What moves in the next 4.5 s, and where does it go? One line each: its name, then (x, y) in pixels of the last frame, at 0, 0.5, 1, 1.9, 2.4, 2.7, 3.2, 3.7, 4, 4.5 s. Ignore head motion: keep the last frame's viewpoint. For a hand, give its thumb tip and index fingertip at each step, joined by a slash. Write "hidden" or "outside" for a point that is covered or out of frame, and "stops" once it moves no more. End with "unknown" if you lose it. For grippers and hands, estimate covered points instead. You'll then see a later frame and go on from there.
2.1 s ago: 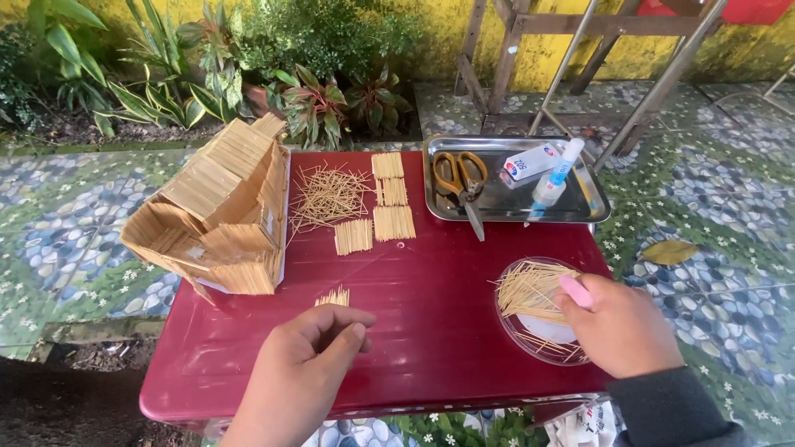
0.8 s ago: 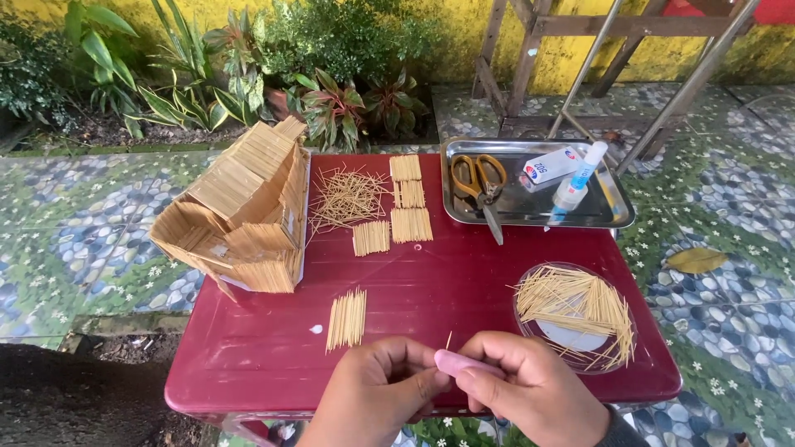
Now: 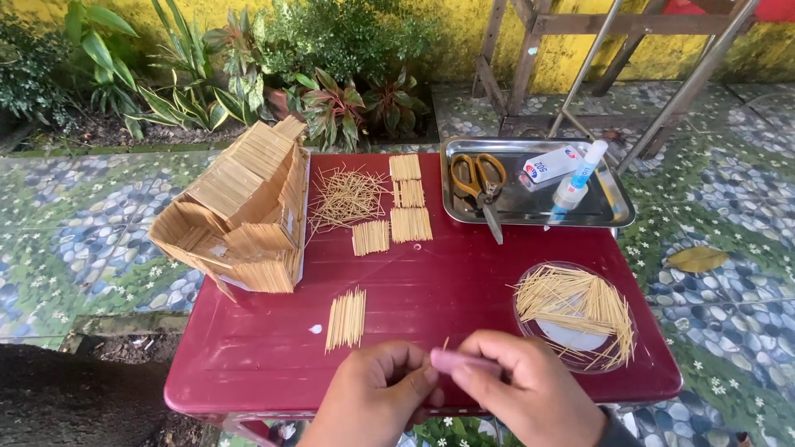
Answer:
small pink sanding block: (461, 363) (478, 325) (451, 359) (458, 371) (475, 331) (463, 340) (482, 322) (515, 301) (600, 288) (585, 310)
left hand: (440, 368)/(441, 388) (432, 367)/(441, 382) (431, 356)/(431, 363) (459, 389)/(446, 395) (443, 382)/(444, 389) (442, 381)/(441, 396) (433, 370)/(438, 384) (326, 333)/(328, 326) (330, 331)/(333, 324) (362, 333)/(370, 330)
right hand: (446, 369)/(438, 379) (470, 334)/(469, 351) (442, 360)/(436, 381) (437, 372)/(443, 402) (465, 338)/(460, 346) (450, 344)/(447, 363) (480, 336)/(475, 348) (513, 315)/(503, 325) (589, 300)/(575, 294) (576, 320)/(585, 327)

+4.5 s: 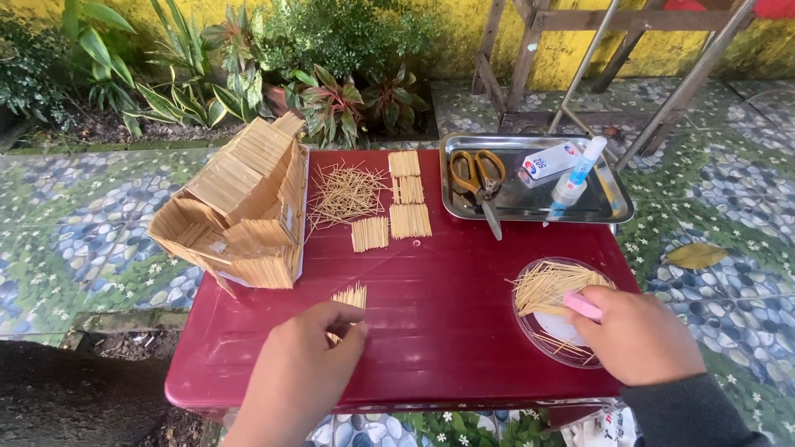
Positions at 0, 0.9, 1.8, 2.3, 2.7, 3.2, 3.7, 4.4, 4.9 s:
small pink sanding block: (583, 307) (573, 307) (488, 334) (461, 359) (469, 346) (461, 350) (478, 318) (463, 337) (460, 364)
wooden toothpick: hidden hidden (451, 339) (445, 337) (444, 350) (444, 339) (439, 350) (411, 335) (440, 342)
left hand: (360, 329)/(369, 326) (367, 334)/(374, 329) (453, 367)/(455, 364) (443, 364)/(443, 369) (441, 370)/(444, 377) (437, 364)/(440, 383) (424, 367)/(441, 378) (426, 344)/(419, 359) (443, 371)/(436, 377)
right hand: (574, 316)/(583, 323) (576, 313)/(589, 331) (454, 347)/(452, 352) (448, 358)/(455, 390) (462, 348)/(463, 377) (449, 358)/(441, 372) (474, 331)/(463, 334) (458, 345)/(448, 361) (448, 373)/(450, 385)

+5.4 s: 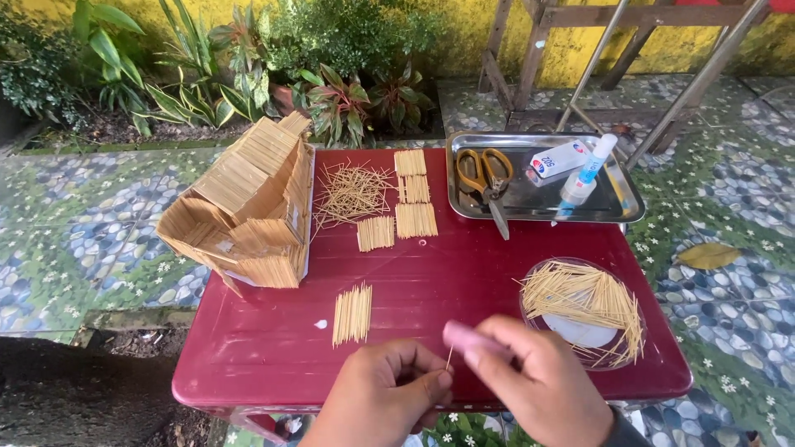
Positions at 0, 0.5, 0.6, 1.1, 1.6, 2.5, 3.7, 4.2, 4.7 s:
small pink sanding block: (472, 339) (481, 343) (471, 366) (532, 298) (607, 305) (599, 325) (584, 329) (573, 327) (589, 294)
wooden toothpick: (448, 358) (447, 353) (453, 351) (326, 309) hidden hidden hidden hidden hidden
left hand: (448, 376)/(447, 387) (446, 368)/(449, 384) (450, 375)/(448, 397) (320, 325)/(324, 323) (330, 329)/(337, 316) (367, 331)/(375, 327) (370, 335)/(375, 328) (371, 334)/(375, 329) (387, 343)/(399, 328)
right hand: (463, 351)/(450, 351) (472, 346)/(467, 371) (461, 373)/(461, 393) (532, 311)/(525, 328) (591, 319)/(585, 308) (582, 335)/(610, 356) (573, 333)/(597, 350) (574, 338)/(582, 339) (563, 300)/(560, 320)

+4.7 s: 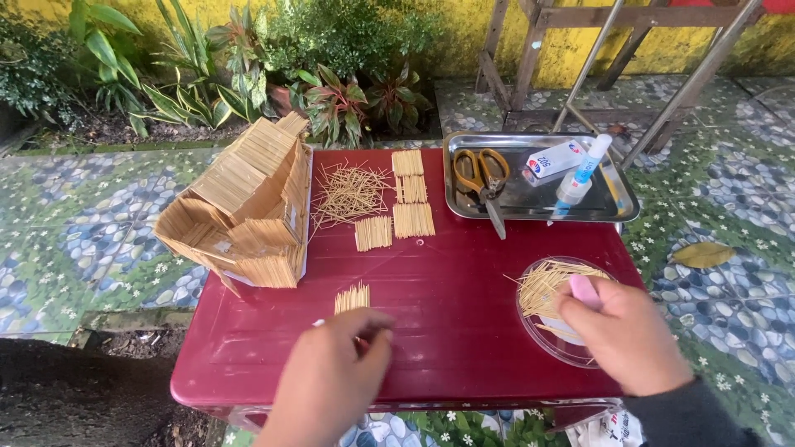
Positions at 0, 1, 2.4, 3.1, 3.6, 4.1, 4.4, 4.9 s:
small pink sanding block: (584, 292) (490, 333) (474, 328) (460, 357) (467, 325) (481, 316) (454, 354) (451, 365)
wooden toothpick: hidden (461, 350) (418, 330) (441, 340) (435, 347) (440, 354) (439, 351) (437, 346)
left hand: (384, 341)/(396, 325) (462, 366)/(466, 373) (419, 355)/(421, 363) (438, 371)/(435, 377) (432, 367)/(437, 378) (431, 371)/(437, 386) (426, 357)/(424, 373) (442, 380)/(441, 372)
right hand: (558, 298)/(555, 318) (467, 335)/(470, 361) (475, 335)/(460, 346) (447, 362)/(452, 383) (461, 329)/(465, 353) (482, 323)/(460, 316) (452, 357)/(434, 364) (443, 367)/(454, 390)

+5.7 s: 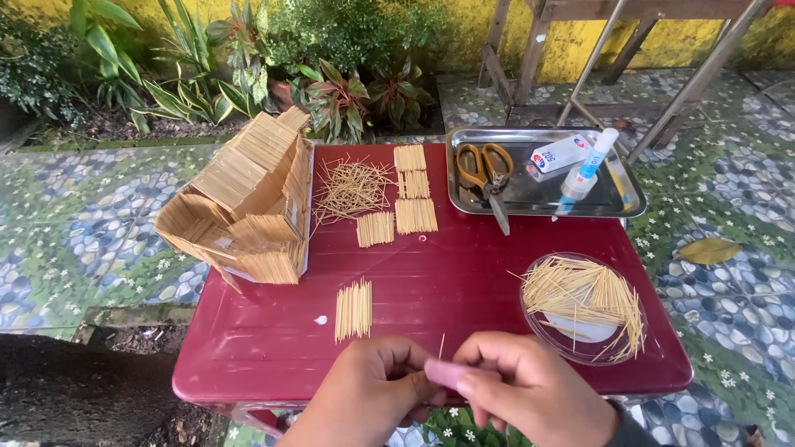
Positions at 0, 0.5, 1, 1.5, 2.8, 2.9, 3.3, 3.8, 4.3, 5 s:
small pink sanding block: (455, 375) (475, 337) (472, 367) (469, 367) (493, 356) (493, 355) (575, 298) (590, 311) (550, 290) (514, 329)
wooden toothpick: (441, 349) (436, 355) (440, 364) (444, 367) hidden hidden hidden hidden hidden hidden
left hand: (444, 376)/(445, 387) (436, 378)/(443, 391) (440, 366)/(451, 382) (446, 365)/(443, 383) (342, 256)/(343, 246) (347, 271)/(353, 257) (380, 321)/(393, 312) (386, 326)/(401, 323) (385, 328)/(399, 324) (416, 342)/(428, 333)
right hand: (440, 374)/(448, 398) (464, 339)/(469, 358) (428, 431)/(438, 321) (437, 410)/(442, 337) (469, 354)/(466, 337) (472, 353)/(468, 336) (553, 302)/(544, 290) (566, 325)/(576, 315) (543, 290)/(544, 298) (502, 331)/(498, 335)

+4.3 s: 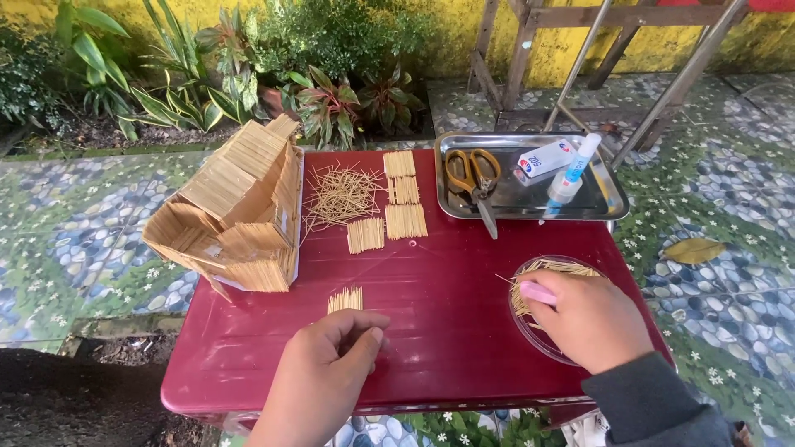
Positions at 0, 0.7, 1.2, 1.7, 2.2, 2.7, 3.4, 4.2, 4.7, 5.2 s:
small pink sanding block: (538, 293) (504, 332) (469, 342) (466, 320) (447, 348) (474, 332) (474, 325) (488, 307) (523, 291) (601, 276)
wooden toothpick: hidden (470, 325) (432, 347) (450, 315) (433, 331) (431, 333) (439, 359) (362, 284) hidden hidden
left hand: (374, 334)/(389, 330) (406, 348)/(418, 339) (418, 370)/(424, 377) (421, 363)/(427, 375) (423, 357)/(432, 360) (420, 354)/(430, 361) (436, 372)/(445, 368) (376, 299)/(381, 312) (347, 235)/(357, 235) (376, 330)/(386, 327)
right hand: (531, 293)/(532, 301) (491, 334)/(488, 339) (455, 356)/(456, 342) (455, 327)/(450, 336) (432, 359)/(431, 366) (456, 346)/(446, 319) (448, 340)/(454, 352) (472, 319)/(453, 322) (505, 298)/(486, 304) (582, 287)/(572, 295)

